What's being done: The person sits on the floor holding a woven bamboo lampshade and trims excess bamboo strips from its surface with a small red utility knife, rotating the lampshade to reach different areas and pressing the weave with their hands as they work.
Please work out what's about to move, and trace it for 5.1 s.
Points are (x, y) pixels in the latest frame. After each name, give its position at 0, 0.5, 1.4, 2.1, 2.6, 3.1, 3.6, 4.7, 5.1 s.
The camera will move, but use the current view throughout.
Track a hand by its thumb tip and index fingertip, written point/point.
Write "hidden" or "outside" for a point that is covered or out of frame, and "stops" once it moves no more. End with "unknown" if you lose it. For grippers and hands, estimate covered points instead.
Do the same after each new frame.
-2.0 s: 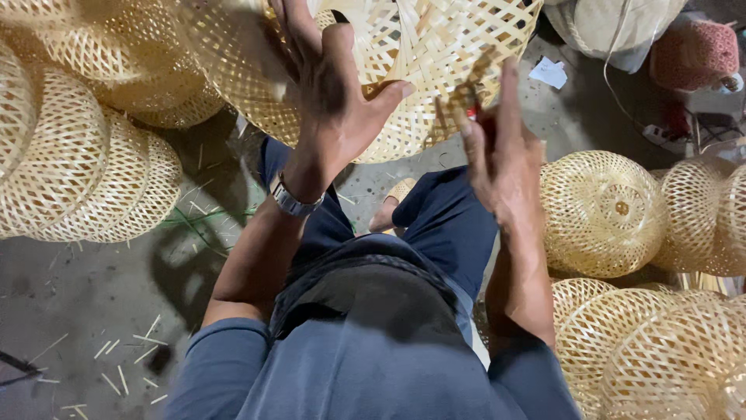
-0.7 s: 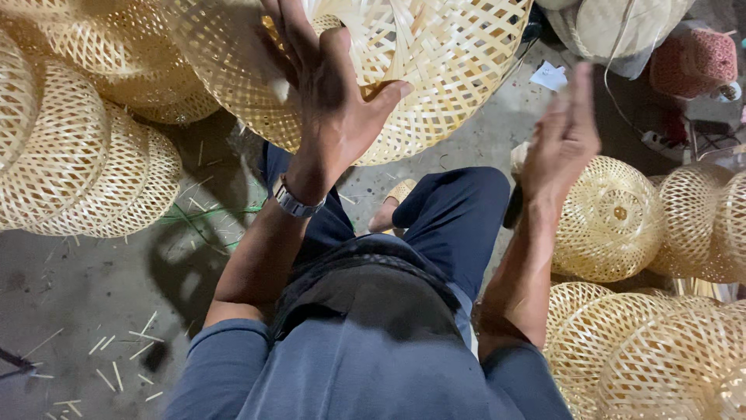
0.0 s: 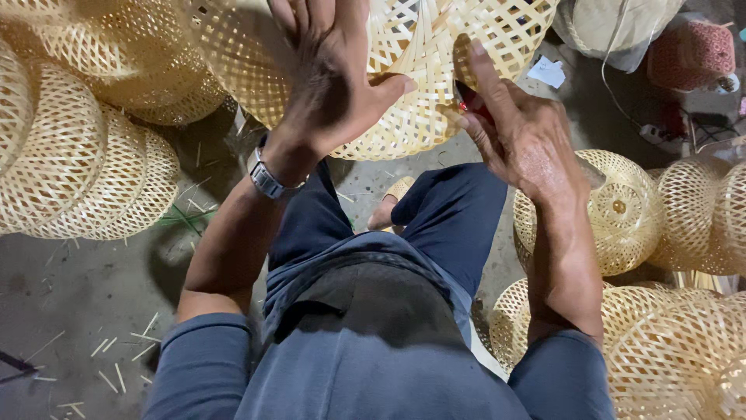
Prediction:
woven bamboo lampshade: (367, 49) (362, 48) (364, 36) (357, 38) (352, 37) (342, 31) (359, 18) (358, 55) (365, 56)
small red utility knife: (465, 103) (469, 102) (476, 100) (481, 98) (485, 96) (452, 157) (435, 190) (444, 119) (449, 125)
left hand: (404, 79)/outside (402, 75)/outside (401, 64)/outside (397, 65)/outside (381, 69)/outside (373, 62)/outside (359, 5)/outside (361, 16)/(333, 6) (387, 17)/outside
right hand: (458, 120)/(479, 48) (447, 116)/(444, 70) (473, 106)/(529, 56) (445, 103)/(453, 61) (476, 106)/(528, 53) (475, 110)/(477, 73) (441, 164)/(425, 172) (418, 112)/(435, 82) (422, 114)/(443, 87)

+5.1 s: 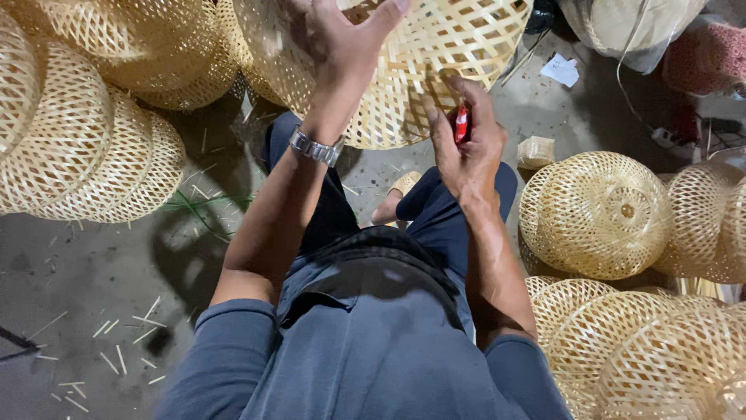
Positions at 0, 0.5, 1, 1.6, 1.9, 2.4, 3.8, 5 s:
woven bamboo lampshade: (379, 47) (378, 45) (375, 35) (378, 26) (346, 16) (354, 4) (390, 50) (413, 65)
small red utility knife: (462, 121) (455, 122) (503, 124) (465, 131) (442, 168) hidden (458, 165) (528, 121)
left hand: (404, 7)/outside (419, 16)/outside (402, 10)/outside outside (382, 21)/outside (384, 62)/outside (373, 51)/(320, 9) (357, 63)/(348, 24)
right hand: (435, 108)/(458, 82) (419, 112)/(443, 81) (473, 103)/(494, 79) (439, 126)/(446, 107) (435, 160)/(424, 159) (478, 99)/(500, 64) (471, 132)/(456, 117) (460, 139)/(501, 86)

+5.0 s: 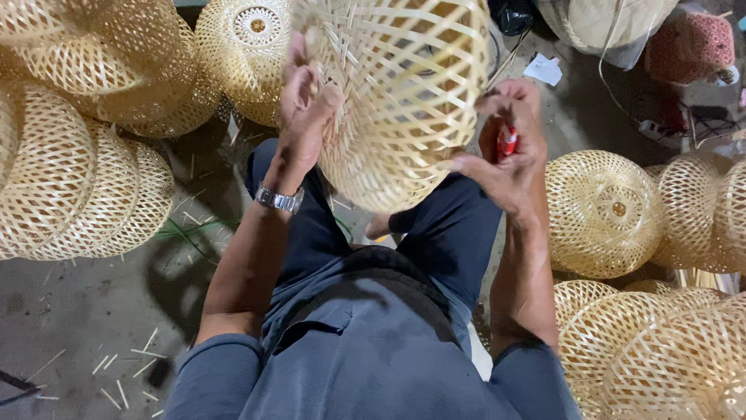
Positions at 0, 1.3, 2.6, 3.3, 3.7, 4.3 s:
woven bamboo lampshade: (390, 87) (339, 73) (348, 66) (359, 75) (348, 69) (340, 69)
small red utility knife: (508, 138) (414, 130) hidden (482, 127) (469, 126) hidden
left hand: (334, 90)/(324, 49) (395, 48)/(329, 10) (378, 41)/(311, 2) (383, 41)/(356, 24) (389, 39)/(334, 6) (411, 46)/(357, 26)
right hand: (443, 159)/(479, 105) (396, 139)/(421, 77) (464, 144)/(469, 118) (443, 121)/(465, 106) (463, 128)/(477, 88) (422, 132)/(423, 92)

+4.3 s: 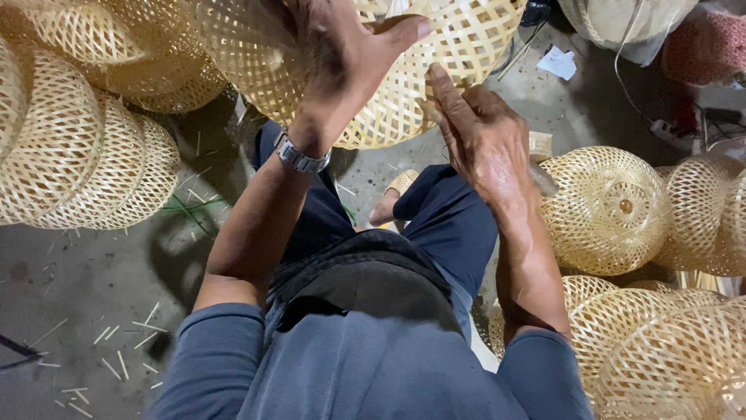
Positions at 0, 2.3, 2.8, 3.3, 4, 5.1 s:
woven bamboo lampshade: (356, 44) (355, 45) (360, 46) (389, 31) (362, 20) outside
small red utility knife: hidden hidden hidden hidden (431, 198) (445, 173)
left hand: (430, 23)/(375, 0) (432, 17)/outside (438, 19)/outside (416, 30)/outside outside (406, 41)/(355, 8)
right hand: (435, 114)/(439, 72) (436, 124)/(451, 77) (423, 118)/(431, 68) (452, 124)/(458, 93) (438, 173)/(420, 173) (456, 148)/(439, 137)

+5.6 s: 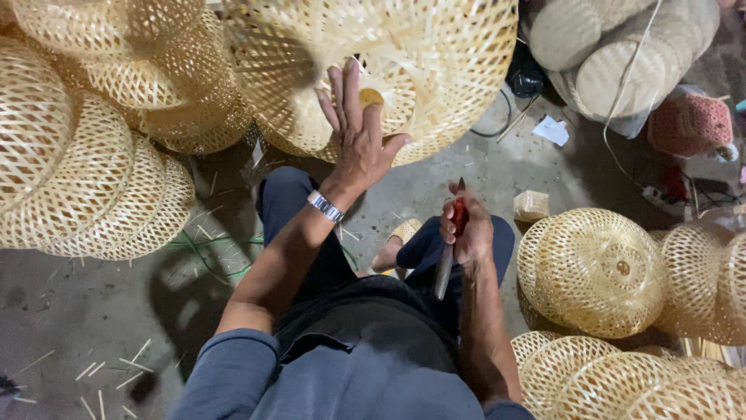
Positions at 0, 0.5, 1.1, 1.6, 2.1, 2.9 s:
woven bamboo lampshade: (371, 64) (375, 115) (413, 143) (420, 158) (402, 153) (417, 124)
small red utility knife: (458, 213) (451, 227) (520, 190) (525, 177) (509, 195) (497, 213)
left hand: (409, 138)/(381, 109) (348, 122)/(367, 120) (298, 133)/(307, 117) (303, 134)/(334, 126) (282, 147)/(321, 129) (291, 158)/(325, 138)
right hand: (467, 197)/(452, 190) (480, 203)/(441, 212) (500, 181)/(503, 191) (506, 163)/(507, 180) (477, 186)/(514, 163) (478, 208)/(491, 192)

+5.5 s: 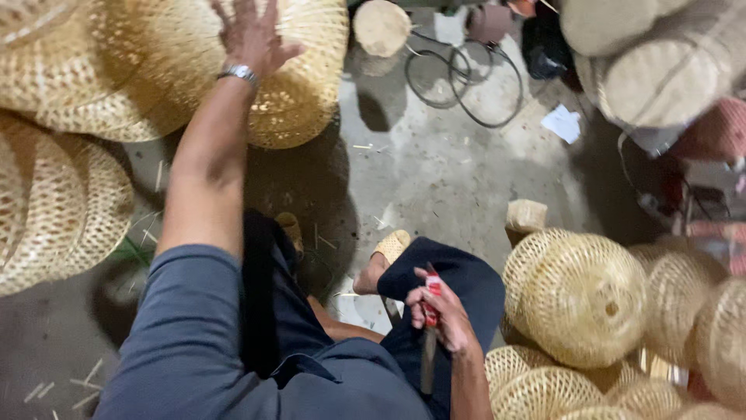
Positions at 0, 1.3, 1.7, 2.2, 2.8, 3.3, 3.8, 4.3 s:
small red utility knife: (431, 299) (571, 296) (620, 255) (557, 240) (478, 221) (464, 246) (499, 306) (436, 342)
woven bamboo lampshade: (586, 300) (574, 293) (588, 231) (529, 269) (351, 230) (338, 240) (310, 349) (223, 395)
right hand: (427, 289)/(418, 270) (543, 288)/(590, 288) (592, 243)/(631, 233) (554, 259)/(524, 219) (472, 224)/(454, 217) (441, 250)/(442, 235) (476, 298)/(508, 247) (428, 348)/(472, 311)

